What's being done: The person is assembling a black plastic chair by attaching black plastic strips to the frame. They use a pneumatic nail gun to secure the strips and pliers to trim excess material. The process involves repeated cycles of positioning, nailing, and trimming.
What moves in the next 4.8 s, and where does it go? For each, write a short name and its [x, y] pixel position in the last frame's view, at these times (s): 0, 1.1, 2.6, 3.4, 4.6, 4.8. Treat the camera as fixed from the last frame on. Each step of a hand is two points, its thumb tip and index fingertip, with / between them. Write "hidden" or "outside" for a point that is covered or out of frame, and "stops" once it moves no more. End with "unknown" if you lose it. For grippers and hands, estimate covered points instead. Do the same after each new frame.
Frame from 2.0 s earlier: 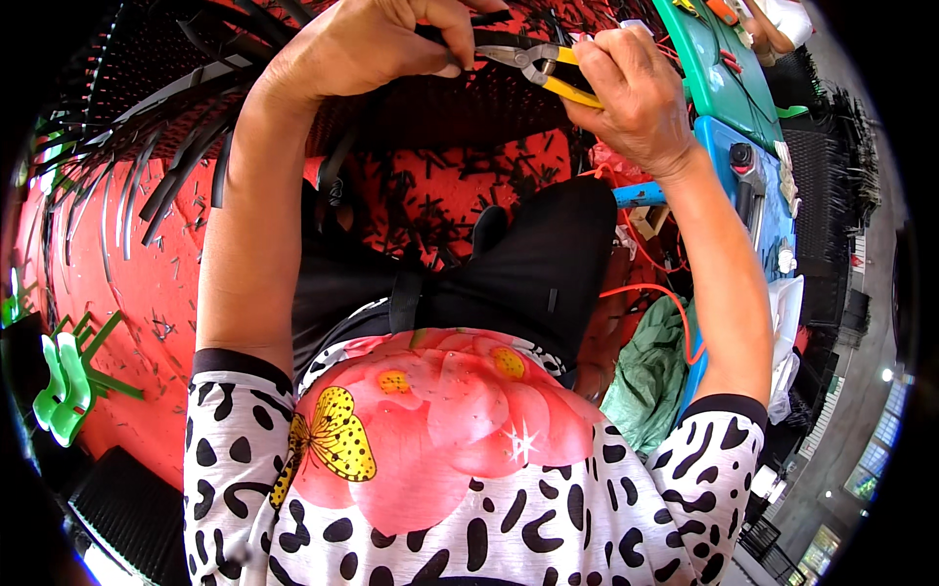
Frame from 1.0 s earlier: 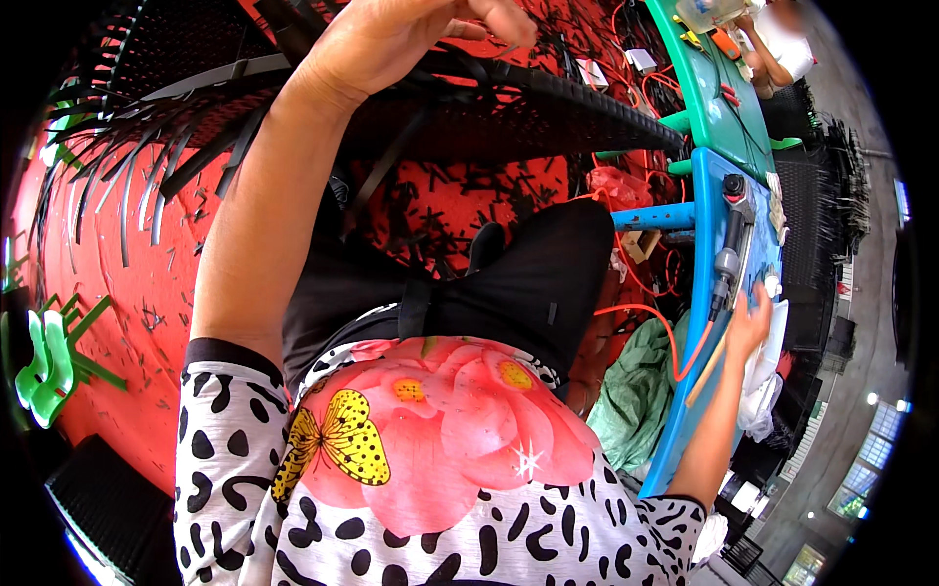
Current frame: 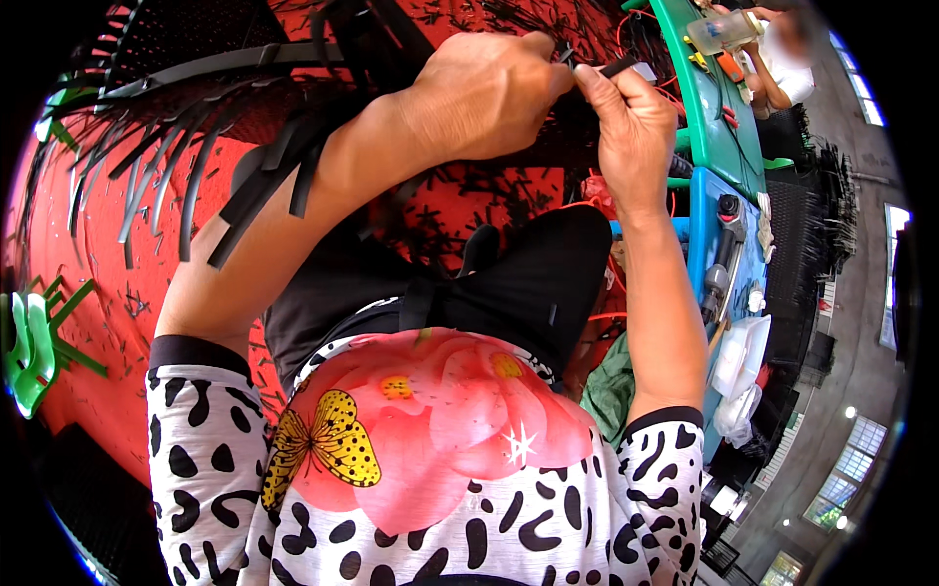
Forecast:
black woven plastic chair: [315, 88] [354, 118] [360, 104] [356, 108] [358, 133] [374, 139]
black plastic strip: [613, 67] [653, 82] hidden [543, 93] hidden hidden
left hand: [537, 92]/[559, 75] [531, 137]/[527, 120] [526, 135]/[558, 112] [523, 144]/[558, 117] [505, 202]/[531, 171] [493, 252]/[520, 206]
right hand: [574, 70]/[581, 94] [626, 92]/[623, 112] [556, 118]/[526, 104] [534, 111]/[515, 100] [535, 206]/[556, 176] [529, 258]/[535, 255]

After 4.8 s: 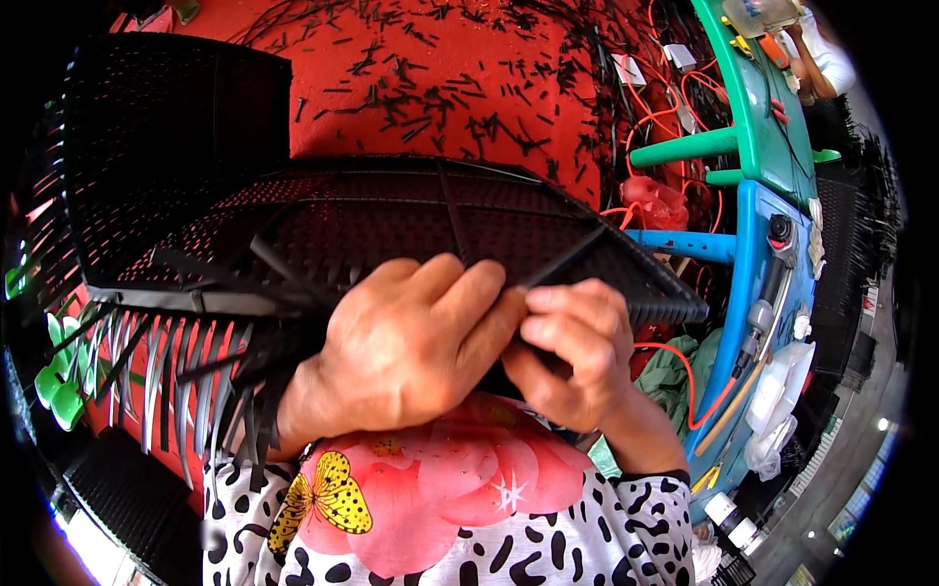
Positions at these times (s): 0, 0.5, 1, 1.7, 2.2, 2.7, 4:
black woven plastic chair: [323, 227] [338, 218] [318, 241] [296, 252] [305, 234] [301, 218] [319, 266]
black plastic strip: hidden hidden hidden hidden [510, 169] [513, 154] [469, 315]
left hand: [468, 349]/[501, 295] [470, 342]/[504, 289] [469, 323]/[497, 268] [474, 288]/[498, 248] [479, 253]/[508, 220] [480, 237]/[511, 206] [432, 362]/[452, 304]
right hand: [512, 352]/[517, 354] [524, 373]/[528, 373] [523, 335]/[537, 324] [513, 261]/[517, 244] [500, 218]/[508, 220] [503, 191]/[508, 194] [476, 357]/[483, 349]

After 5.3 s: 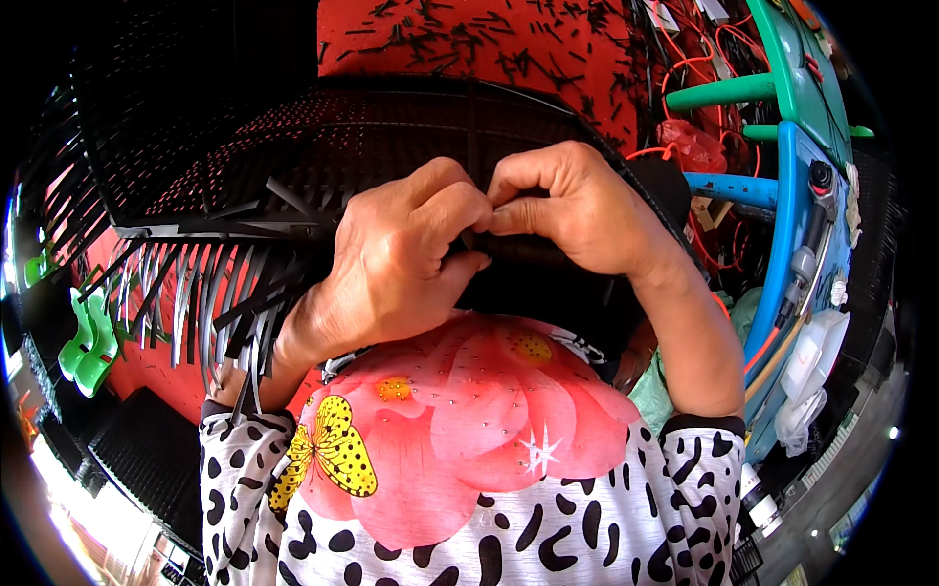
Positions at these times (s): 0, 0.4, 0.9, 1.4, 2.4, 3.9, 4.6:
black woven plastic chair: [337, 161] [333, 160] [320, 158] [323, 152] [406, 102] outside outside
gray pneumatic nail gun: [814, 231] [814, 231] [814, 231] [814, 231] [814, 231] [826, 174] [828, 170]
left hand: [461, 260]/[473, 225] [455, 253]/[476, 225] [443, 236]/[469, 214] [451, 240]/[477, 204] [516, 177]/[545, 146] outside [612, 7]/outside
right hand: [491, 226]/[486, 219] [481, 215]/[482, 213] [473, 200]/[477, 200] [531, 230]/[541, 206] [582, 143]/[614, 131] [799, 293]/[788, 255] [805, 276]/[785, 223]

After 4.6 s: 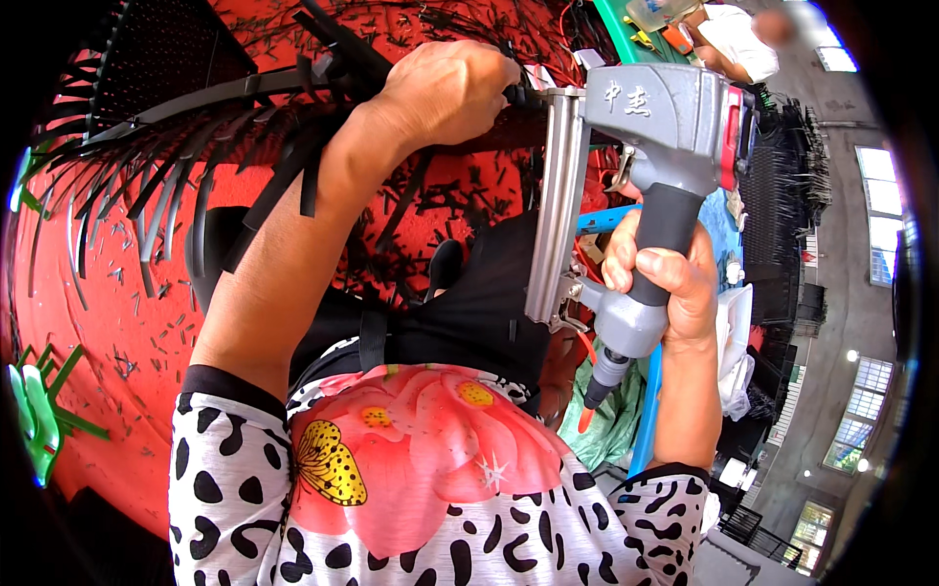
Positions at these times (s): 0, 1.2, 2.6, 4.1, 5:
black woven plastic chair: [308, 95] [307, 112] [393, 98] [326, 92] [332, 80]
yellow-handled pliers: [687, 412] [687, 412] [687, 412] [630, 171] [590, 111]
gray pneumatic nail gun: [653, 183] [637, 175] [671, 221] [687, 219] [687, 219]
left hand: [495, 100]/[497, 80] [490, 103]/[501, 93] [437, 120]/[450, 99] [456, 101]/[511, 54] [470, 78]/[527, 37]
right hand: [646, 255]/[628, 229] [624, 249]/[602, 204] [669, 208]/[697, 214] [596, 198]/[621, 160] [571, 139]/[587, 117]

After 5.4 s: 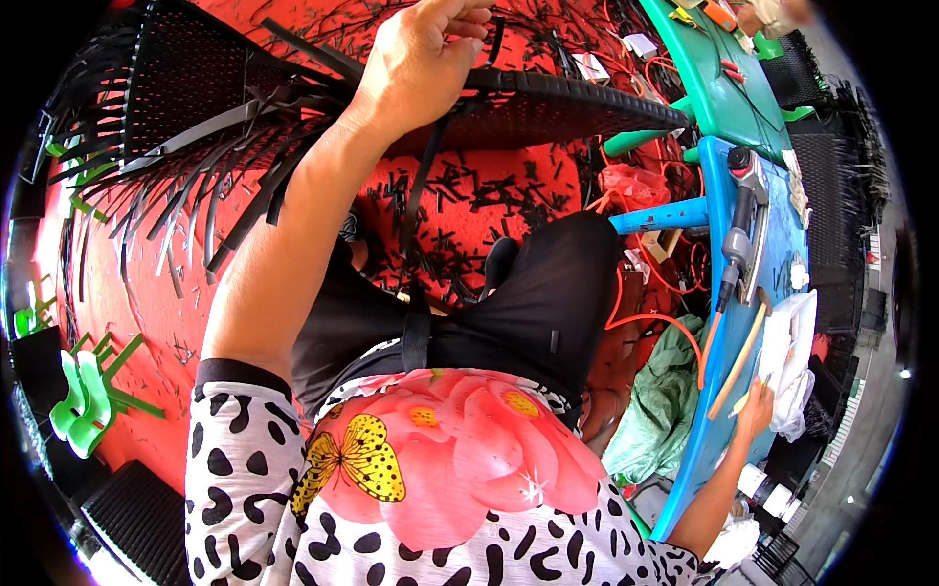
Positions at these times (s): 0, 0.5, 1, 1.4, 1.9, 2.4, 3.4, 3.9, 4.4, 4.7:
black woven plastic chair: [323, 103] [308, 116] [303, 115] [304, 112] [297, 148] [318, 216] [323, 215] [352, 205] stops
yellow-handled pliers: [745, 398] [732, 427] stops
black plastic strip: hidden hidden hidden [551, 53] [539, 179] [518, 308] [514, 336] [485, 331] [464, 354] [464, 365]
left hand: [467, 42]/[480, 2] [470, 36]/[485, 15] [509, 53]/[516, 11] [520, 204]/[540, 184] [486, 136]/[495, 91] [467, 289]/[482, 247] [464, 281]/[471, 246] stops
right hand: [754, 379]/[758, 390] [618, 202]/[629, 170] [472, 96]/[466, 85] [509, 66]/[516, 59] [510, 130]/[522, 127] [476, 296]/[491, 287] [474, 322]/[493, 310] [462, 328]/[479, 316] [460, 352]/[479, 348] [462, 367]/[483, 363]

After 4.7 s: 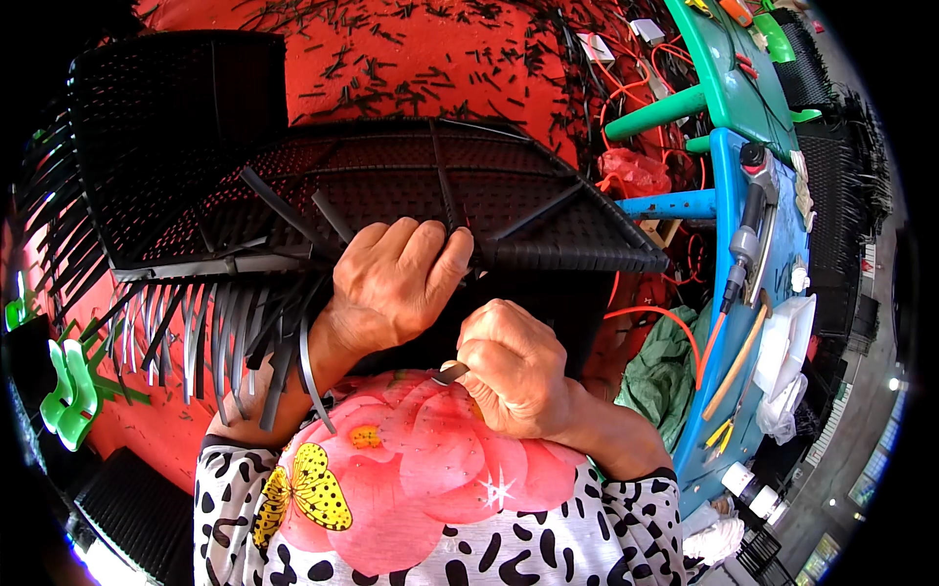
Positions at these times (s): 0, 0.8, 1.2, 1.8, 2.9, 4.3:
black woven plastic chair: [323, 193] [323, 192] [321, 193] [335, 215] [317, 208] [337, 189]
black plastic strip: [452, 374] [550, 288] [544, 264] [579, 248] [519, 309] [508, 146]
left hand: [449, 272]/[463, 230] [455, 272]/[466, 231] [457, 268]/[467, 229] [404, 291]/[415, 262] [448, 265]/[476, 218] [456, 269]/[458, 217]
right hand: [450, 374]/[474, 373] [515, 306]/[493, 326] [524, 284]/[506, 337] [558, 264]/[522, 310] [478, 318]/[479, 316] [471, 169]/[523, 183]

